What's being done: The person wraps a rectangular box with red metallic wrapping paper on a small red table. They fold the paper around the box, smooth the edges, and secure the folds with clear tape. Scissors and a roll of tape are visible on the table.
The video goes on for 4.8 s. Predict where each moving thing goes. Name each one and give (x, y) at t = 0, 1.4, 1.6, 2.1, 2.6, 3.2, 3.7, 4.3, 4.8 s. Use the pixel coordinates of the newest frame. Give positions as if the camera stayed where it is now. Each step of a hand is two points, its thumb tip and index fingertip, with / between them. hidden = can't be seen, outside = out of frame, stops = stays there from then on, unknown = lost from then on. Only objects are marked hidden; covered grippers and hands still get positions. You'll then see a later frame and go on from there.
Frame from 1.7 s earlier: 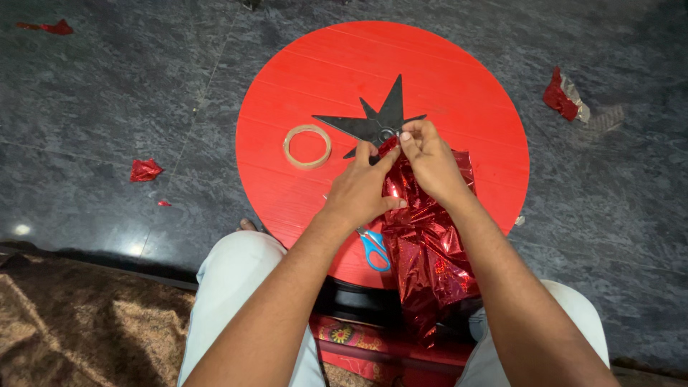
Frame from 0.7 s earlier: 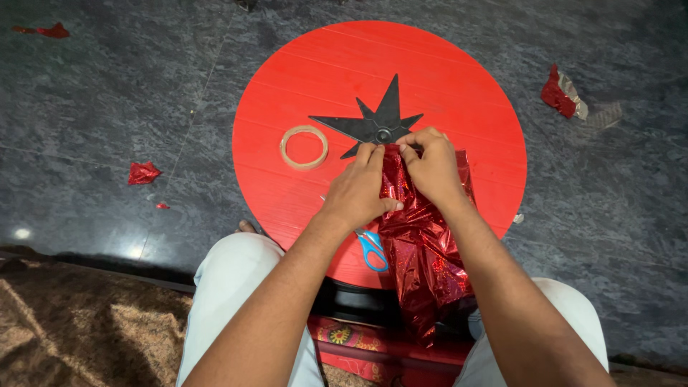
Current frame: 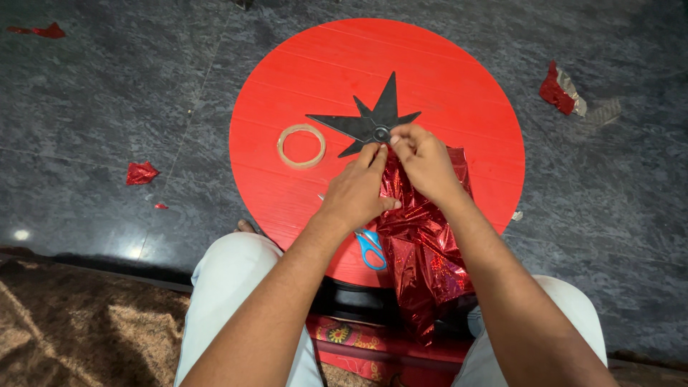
left hand: (398, 209)/(381, 144) (398, 220)/(384, 148) (398, 217)/(384, 147) (398, 217)/(383, 145) (399, 223)/(384, 147) (400, 224)/(385, 147) (396, 217)/(389, 138) (400, 218)/(391, 148) (402, 226)/(389, 145)
right hand: (394, 141)/(394, 133) (455, 150)/(439, 141) (444, 222)/(442, 188) (430, 238)/(422, 195) (433, 257)/(432, 210) (452, 234)/(464, 199) (446, 217)/(458, 191) (449, 216)/(455, 188) (447, 216)/(453, 187)

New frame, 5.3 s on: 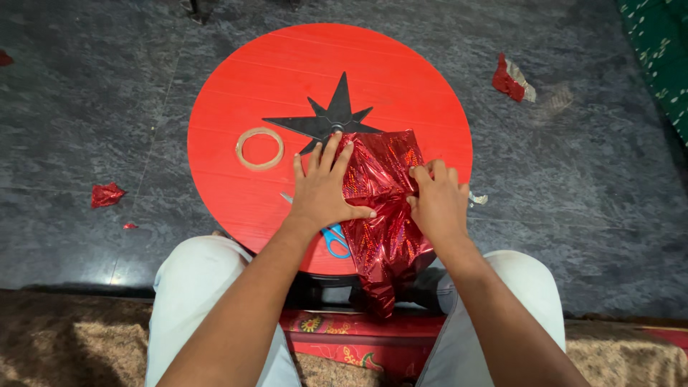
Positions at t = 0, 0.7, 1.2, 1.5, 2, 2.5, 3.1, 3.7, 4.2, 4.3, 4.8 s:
left hand: (372, 220)/(345, 141) (364, 220)/(343, 143) (352, 198)/(344, 128) (342, 164)/(345, 153) (346, 176)/(344, 150) (350, 181)/(345, 143) (348, 189)/(343, 141) (352, 204)/(342, 139) stops
right hand: (410, 200)/(412, 173) (364, 204)/(357, 183) (363, 204)/(358, 185) (364, 202)/(358, 183) (364, 201)/(357, 184) (365, 203)/(357, 184) (364, 204)/(356, 185) (365, 202)/(361, 187) stops

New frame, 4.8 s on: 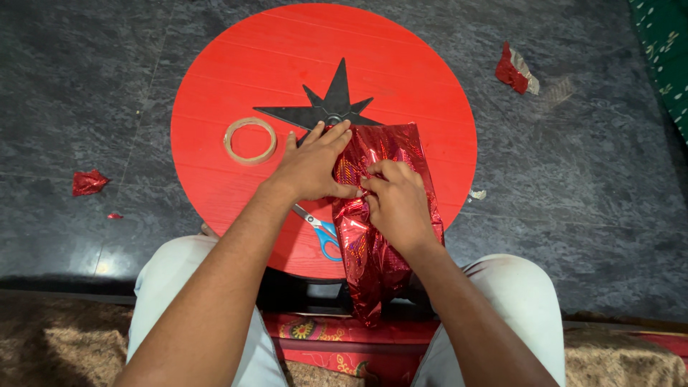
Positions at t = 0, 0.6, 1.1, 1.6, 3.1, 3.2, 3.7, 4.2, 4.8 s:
right hand: (370, 197)/(364, 183) (370, 199)/(364, 185) (372, 199)/(365, 184) (370, 199)/(365, 185) (372, 196)/(365, 183) (371, 195)/(365, 182) (369, 195)/(363, 175) (369, 195)/(361, 182) (368, 139)/(372, 124)

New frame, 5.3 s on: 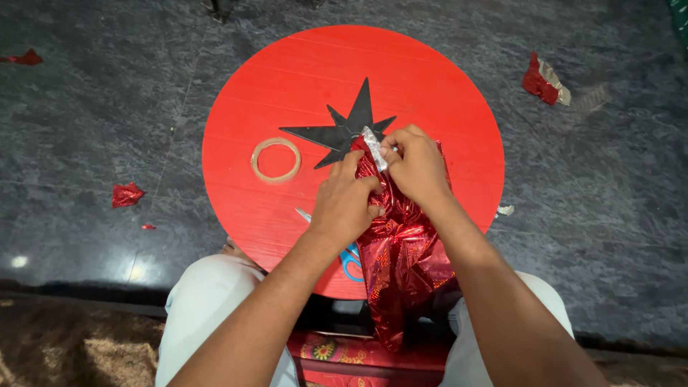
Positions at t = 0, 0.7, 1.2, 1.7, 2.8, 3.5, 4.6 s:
left hand: (382, 216)/(378, 193) (382, 216)/(377, 189) (382, 217)/(379, 187) (382, 218)/(376, 193) (381, 219)/(368, 163) (382, 224)/(370, 160) (380, 230)/(369, 156)
right hand: (383, 149)/(387, 148) (379, 157)/(374, 149) (371, 155)/(371, 152) (375, 151)/(375, 146) (372, 156)/(379, 154) (390, 177)/(376, 167) (413, 241)/(393, 207)

